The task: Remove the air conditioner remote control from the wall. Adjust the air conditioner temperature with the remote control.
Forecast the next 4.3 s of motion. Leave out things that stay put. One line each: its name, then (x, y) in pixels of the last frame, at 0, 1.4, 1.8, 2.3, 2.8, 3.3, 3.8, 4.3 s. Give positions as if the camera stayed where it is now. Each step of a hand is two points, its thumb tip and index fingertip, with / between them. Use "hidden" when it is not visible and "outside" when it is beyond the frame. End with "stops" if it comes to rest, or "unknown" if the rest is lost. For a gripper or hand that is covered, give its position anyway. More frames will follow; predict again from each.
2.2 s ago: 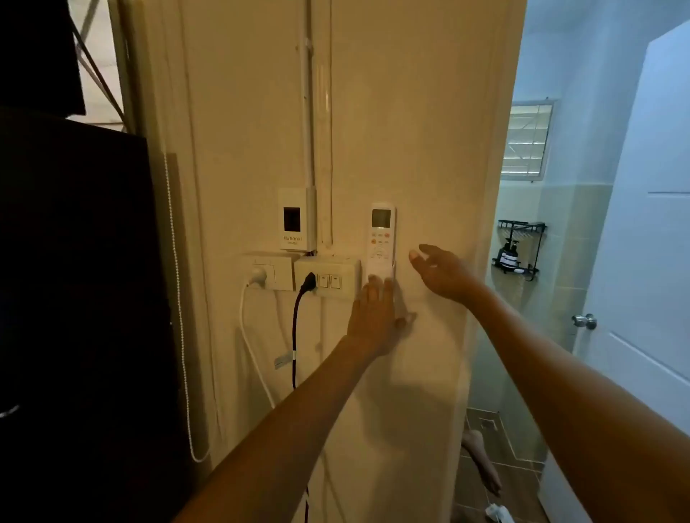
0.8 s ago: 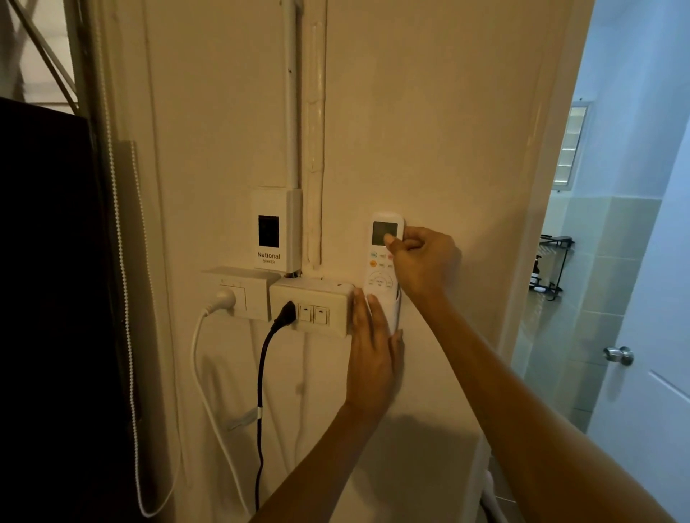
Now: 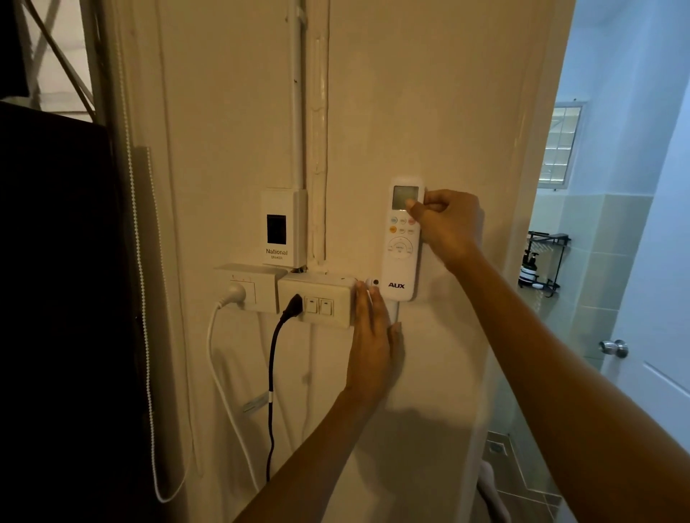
white AUX remote control: (402, 240) (333, 389) outside hidden hidden hidden hidden hidden
left hand: (398, 320)/(369, 288) (313, 427)/(328, 394) outside unknown
right hand: (406, 198)/(412, 206) (338, 310)/(342, 308) outside unknown

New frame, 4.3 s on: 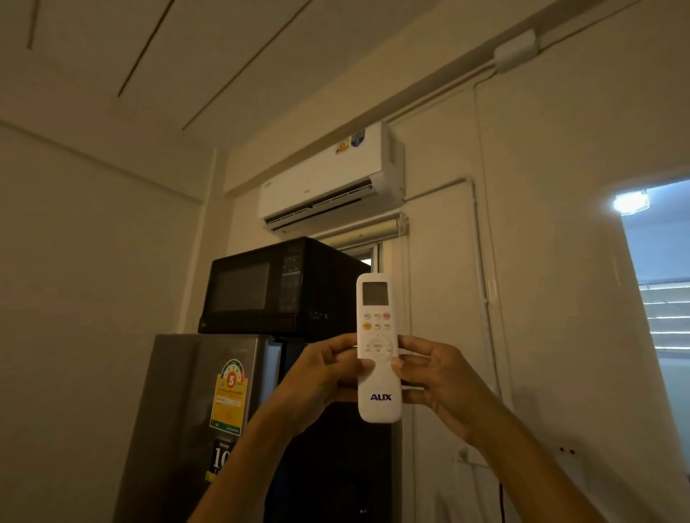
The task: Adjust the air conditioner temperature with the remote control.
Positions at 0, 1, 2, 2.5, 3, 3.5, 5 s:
white AUX remote control: (377, 345) (362, 311) (365, 317) (366, 319) (364, 319) (363, 319) (365, 325)
left hand: (369, 362)/(376, 336) (353, 327)/(361, 304) (357, 332)/(365, 309) (358, 333)/(366, 309) (356, 333)/(364, 310) (355, 333)/(363, 310) (357, 340)/(364, 318)
right hand: (389, 362)/(386, 332) (373, 326)/(368, 302) (372, 300)/(368, 303) (372, 302)/(367, 304) (370, 302)/(366, 305) (370, 301)/(368, 304) (371, 306)/(366, 310)

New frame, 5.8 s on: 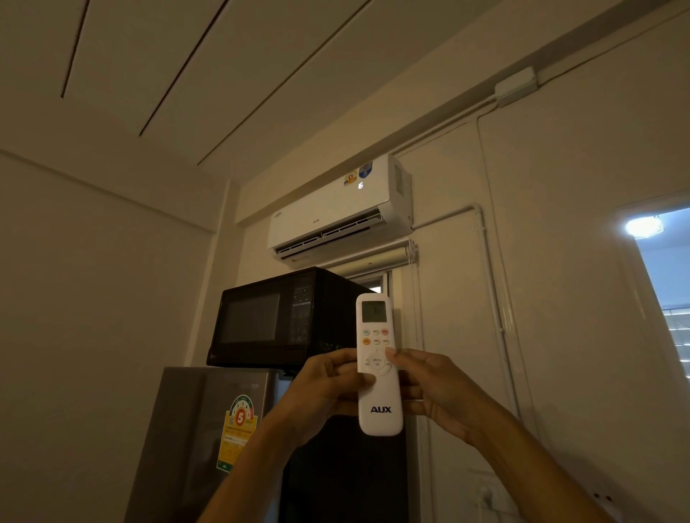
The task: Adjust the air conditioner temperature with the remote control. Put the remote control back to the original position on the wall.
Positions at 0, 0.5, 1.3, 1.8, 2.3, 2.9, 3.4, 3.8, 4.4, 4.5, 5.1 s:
white AUX remote control: (377, 362) (371, 367) (377, 413) (426, 508) outside (585, 519) (611, 512) (622, 490) (600, 453) (600, 455) (592, 466)
left hand: (370, 377)/(377, 353) (364, 381)/(371, 357) (368, 435)/(377, 405) outside/(425, 495) outside outside/(580, 511) outside/(606, 505) (608, 516)/(600, 495) outside/(584, 495) outside/(586, 497) outside/(591, 498)
right hand: (387, 355)/(377, 351) (380, 383)/(375, 358) (387, 433)/(379, 401) outside/(433, 496) outside outside/(585, 512) outside/(612, 508) (637, 514)/(625, 488) (607, 470)/(607, 449) (606, 471)/(607, 451) (603, 483)/(604, 470)

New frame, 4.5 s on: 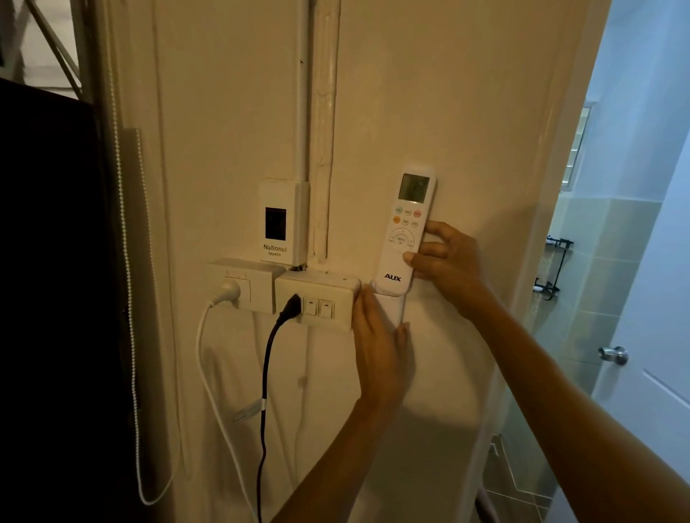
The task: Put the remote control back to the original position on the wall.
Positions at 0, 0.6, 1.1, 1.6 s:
white AUX remote control: (405, 233) (389, 248) (388, 269) (390, 269)
right hand: (405, 255)/(416, 227) (394, 269)/(403, 253) (395, 280)/(404, 269) (427, 248)/(427, 243)

